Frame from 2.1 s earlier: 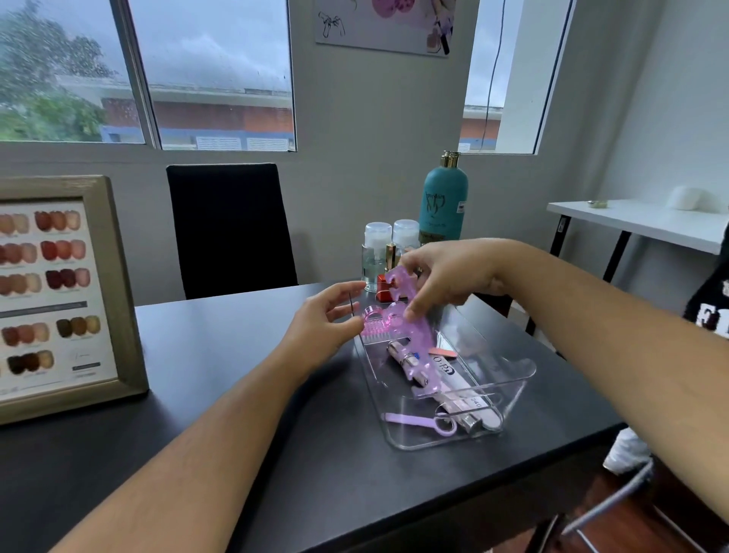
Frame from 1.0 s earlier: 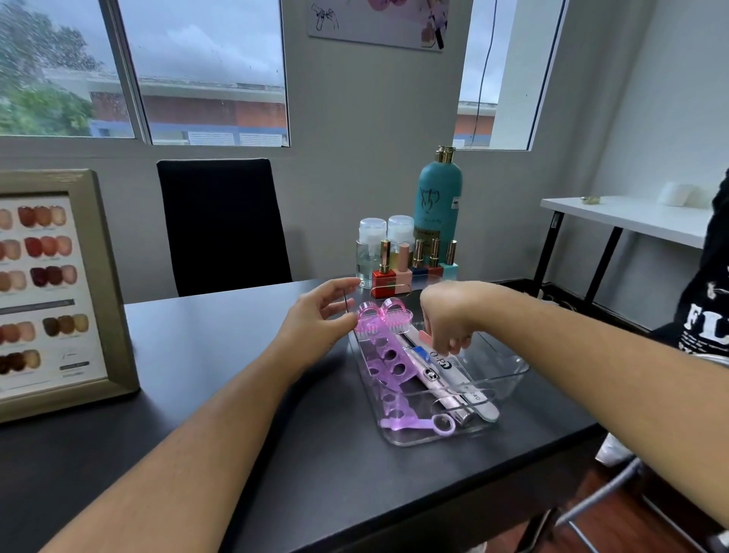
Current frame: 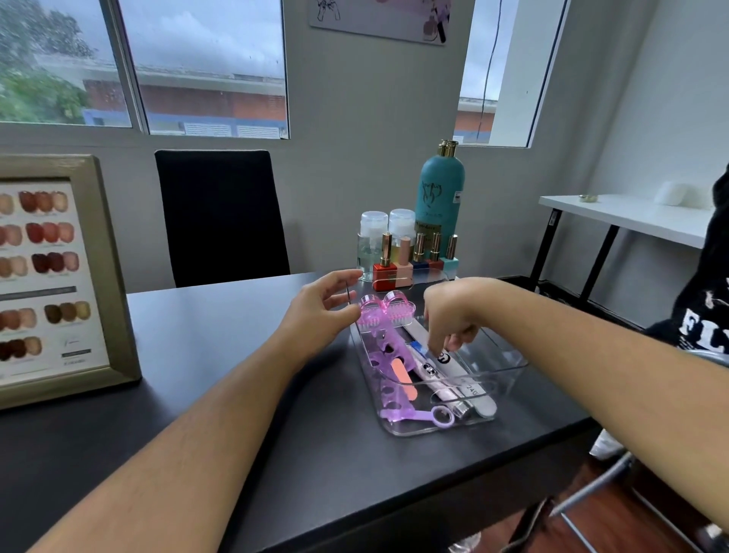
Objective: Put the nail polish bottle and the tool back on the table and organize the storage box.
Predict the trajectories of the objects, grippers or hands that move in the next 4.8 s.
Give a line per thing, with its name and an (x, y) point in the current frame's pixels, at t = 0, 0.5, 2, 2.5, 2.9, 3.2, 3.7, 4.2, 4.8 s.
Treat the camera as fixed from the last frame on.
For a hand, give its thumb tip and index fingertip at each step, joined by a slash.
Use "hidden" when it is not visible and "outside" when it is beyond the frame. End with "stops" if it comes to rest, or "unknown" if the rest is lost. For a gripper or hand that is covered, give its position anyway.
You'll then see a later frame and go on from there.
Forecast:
purple toe separator: (392, 348) (392, 348) (392, 348) (392, 348) (403, 350) (406, 372) stops
pale pink nail drill pen: (434, 375) (434, 375) (434, 375) (434, 375) (434, 375) (434, 375) (434, 375) (434, 376) (439, 344)
right hand: (435, 352)/(444, 343) (448, 338)/(451, 336) (393, 320)/(399, 299) (383, 316)/(407, 315) (384, 329)/(405, 334) (394, 343)/(415, 352) (400, 359)/(423, 346) (398, 352)/(420, 346) (401, 281)/(427, 309)

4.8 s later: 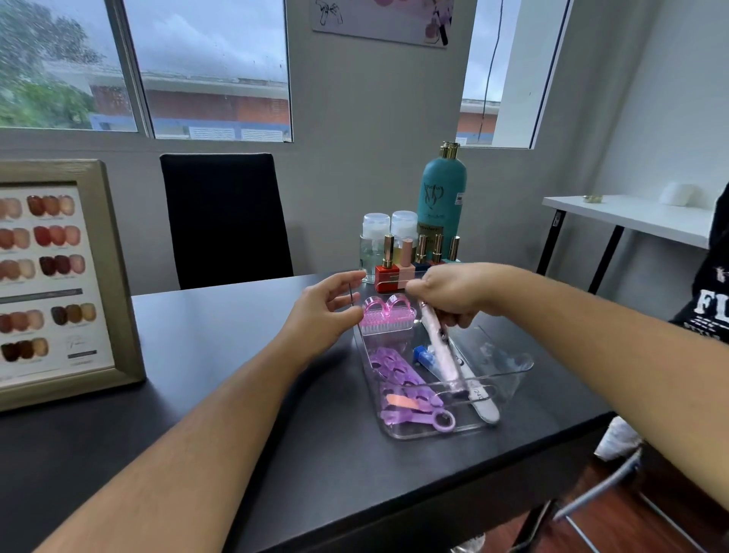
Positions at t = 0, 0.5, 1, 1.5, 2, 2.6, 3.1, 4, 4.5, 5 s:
purple toe separator: (392, 387) (392, 387) (392, 387) (392, 387) (392, 387) (387, 381) (384, 370) (380, 357) stops
pale pink nail drill pen: (440, 345) (447, 365) (441, 354) (453, 378) (448, 367) (451, 375) stops
right hand: (402, 283)/(429, 311) (392, 304)/(416, 328) (406, 296)/(430, 314) (422, 352)/(434, 338) (417, 352)/(432, 335) (389, 383)/(376, 349) (374, 372)/(370, 351) (367, 361)/(366, 345) (398, 372)/(399, 357) (393, 363)/(393, 356)

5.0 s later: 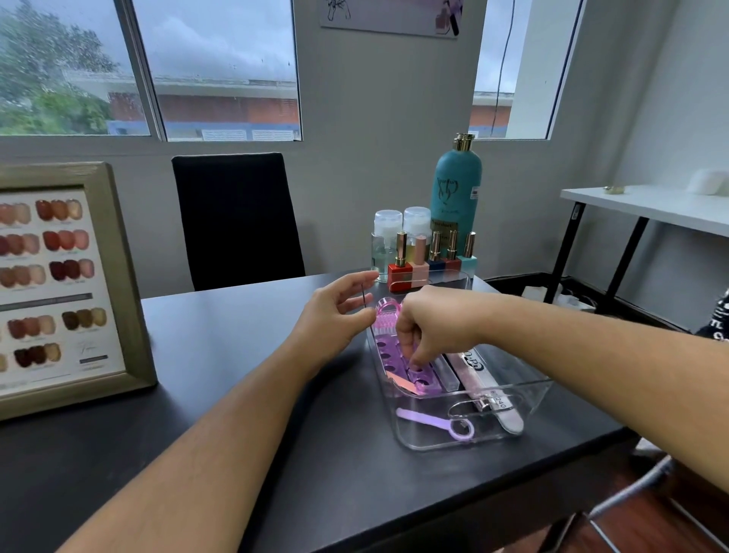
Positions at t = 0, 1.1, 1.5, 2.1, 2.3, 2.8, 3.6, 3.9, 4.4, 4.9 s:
small orange nail file: (402, 383) (413, 397) (414, 400) (413, 403) (413, 403) (413, 403) (415, 409) stops
right hand: (408, 366)/(408, 359) (407, 392)/(409, 381) (416, 392)/(410, 377) (430, 386)/(420, 367) (424, 384)/(418, 361) (420, 391)/(412, 387) (426, 384)/(419, 372) (400, 392)/(403, 372) (451, 391)/(441, 358) (429, 350)/(437, 331)

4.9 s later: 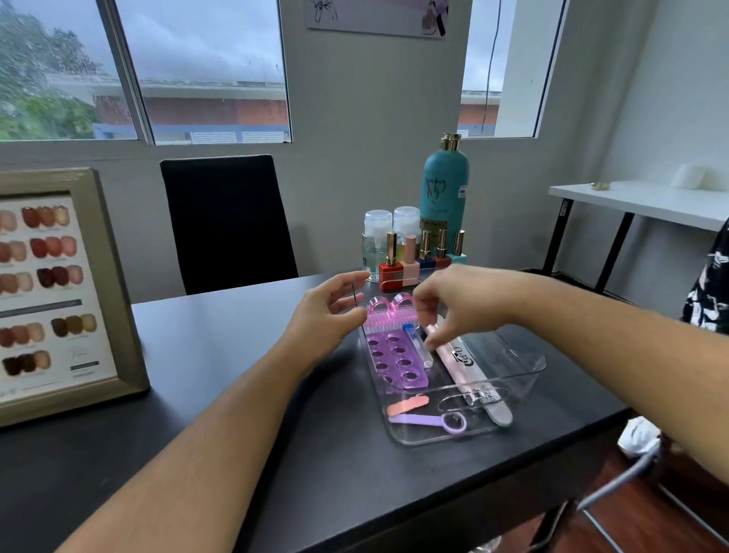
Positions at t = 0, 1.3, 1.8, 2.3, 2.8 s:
clear plastic storage box: (445, 367) (445, 367) (445, 367) (447, 364) (480, 327)
lilac ring-handled tool: (429, 421) (428, 417) (421, 403) stops
left hand: (367, 307)/(370, 270) (367, 308)/(369, 271) (366, 309)/(369, 271) (372, 308)/(363, 280) (407, 280)/(404, 267)
right hand: (420, 348)/(427, 328) (414, 419)/(430, 398) (417, 389)/(421, 387) (469, 325)/(478, 315) (496, 290)/(499, 289)

